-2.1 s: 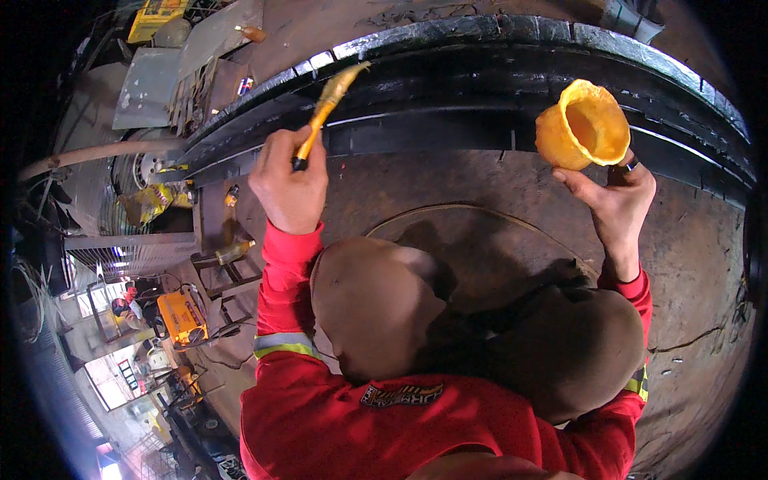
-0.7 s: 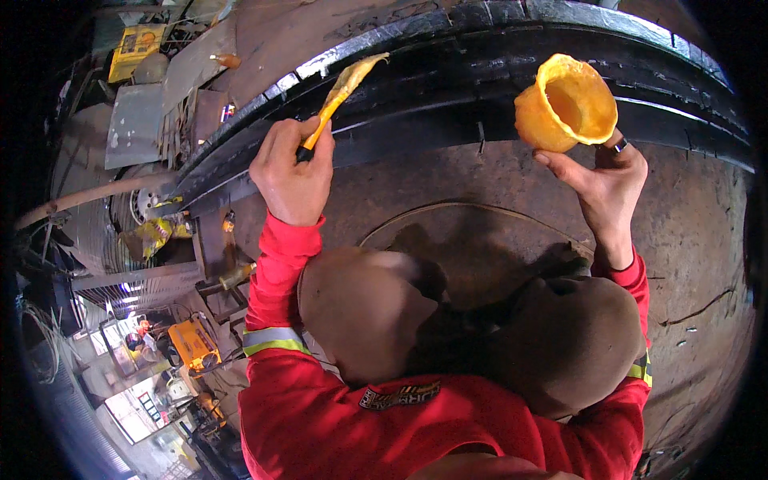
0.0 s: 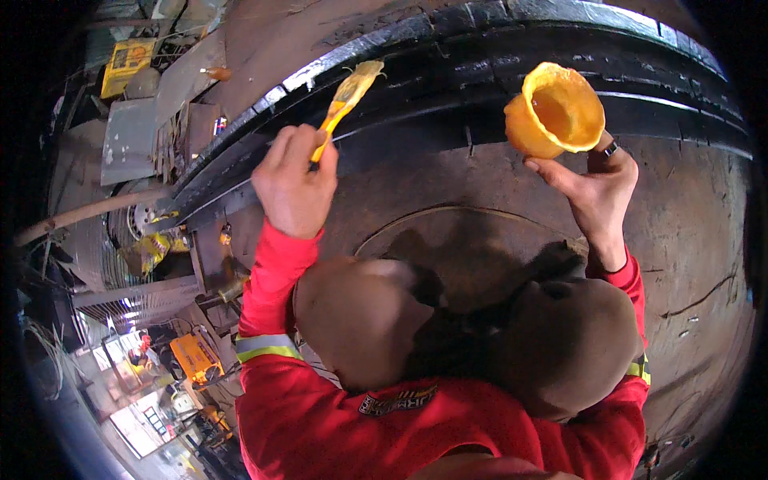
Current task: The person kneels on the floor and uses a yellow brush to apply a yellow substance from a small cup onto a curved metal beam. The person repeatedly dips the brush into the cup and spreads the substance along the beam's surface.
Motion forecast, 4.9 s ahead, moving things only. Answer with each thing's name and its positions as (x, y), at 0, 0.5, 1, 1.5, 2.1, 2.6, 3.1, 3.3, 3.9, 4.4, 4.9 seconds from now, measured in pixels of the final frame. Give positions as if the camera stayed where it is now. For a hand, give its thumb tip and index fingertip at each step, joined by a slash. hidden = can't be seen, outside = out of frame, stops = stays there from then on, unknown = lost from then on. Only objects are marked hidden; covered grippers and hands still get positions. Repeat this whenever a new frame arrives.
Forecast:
yellow paintbrush: (341, 106) (396, 91) (388, 98) (409, 63) (431, 75) (321, 93) (297, 105) (228, 126) (237, 171) (198, 91) outside
small yellow cup: (554, 112) (558, 122) (554, 123) (557, 125) (556, 128) (561, 127) (580, 112) (598, 102) (593, 88) (480, 33) (463, 42)
left hand: (326, 139)/(317, 139) (381, 110)/(371, 109) (372, 124)/(357, 124) (394, 94)/(377, 93) (408, 103)/(398, 102) (314, 121)/(300, 117) (283, 122)/(267, 118) (221, 144)/(208, 139) (231, 189)/(223, 188) (164, 150)/(130, 147) (402, 10)/outside
right hand: (533, 161)/(556, 123) (537, 166)/(558, 130) (535, 169)/(558, 126) (539, 170)/(561, 125) (537, 171)/(556, 138) (542, 169)/(563, 127) (561, 149)/(580, 120) (578, 136)/(599, 108) (575, 121)/(592, 93) (501, 77)/(504, 15) (500, 78)/(492, 15)

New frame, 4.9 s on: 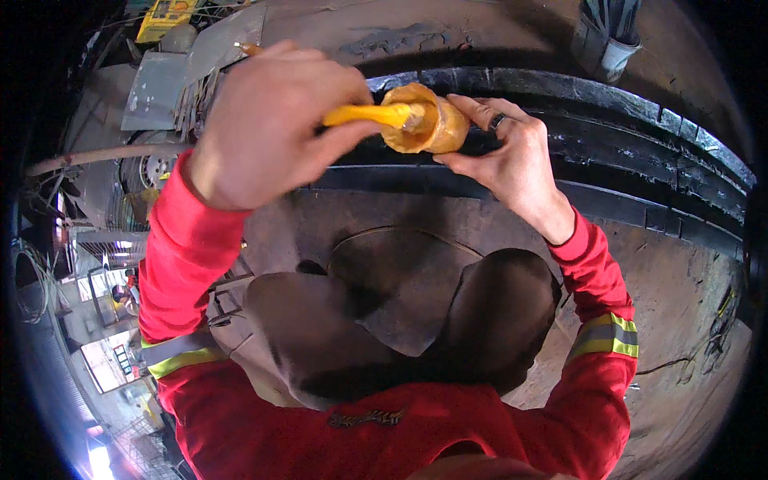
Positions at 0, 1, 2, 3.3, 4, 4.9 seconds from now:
yellow paintbrush: (382, 114) (202, 142) (153, 158) (159, 184) (210, 162) (229, 170)
small yellow cup: (425, 121) (242, 131) (271, 134) (253, 134) (279, 141) (283, 151)
left hand: (355, 125)/(355, 99) (196, 157)/(195, 149) (155, 183)/(155, 176) (161, 198)/(156, 193) (208, 169)/(205, 168) (234, 179)/(229, 177)
right hand: (451, 153)/(456, 99) (249, 151)/(244, 115) (279, 164)/(290, 126) (258, 162)/(265, 133) (283, 177)/(292, 143) (288, 186)/(294, 158)

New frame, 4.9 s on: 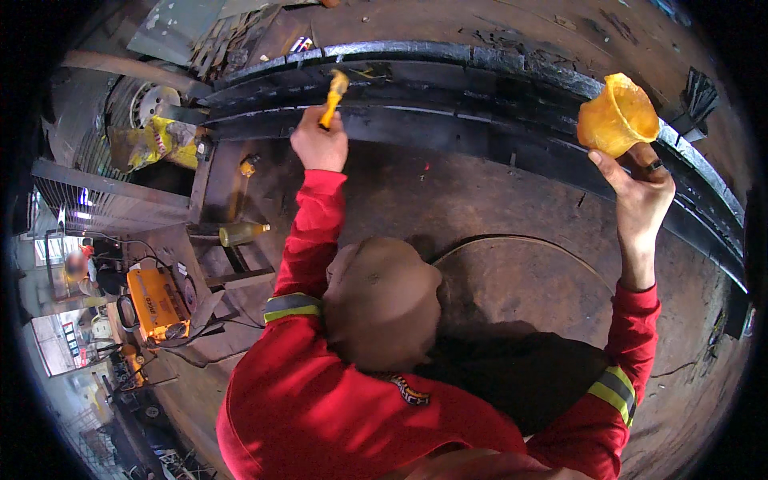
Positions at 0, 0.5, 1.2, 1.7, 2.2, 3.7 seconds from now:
yellow paintbrush: (334, 98) (373, 95) (381, 97) (301, 98) (309, 96) (383, 99)
small yellow cup: (617, 118) (628, 128) (606, 135) (598, 133) stops
left hand: (336, 114)/(328, 109) (364, 114)/(357, 107) (373, 116)/(366, 112) (304, 115)/(296, 115) (309, 106)/(300, 105) (375, 110)/(367, 107)
right hand: (596, 155)/(612, 130) (605, 164)/(620, 143) (583, 174)/(605, 144) (576, 174)/(597, 143) stops

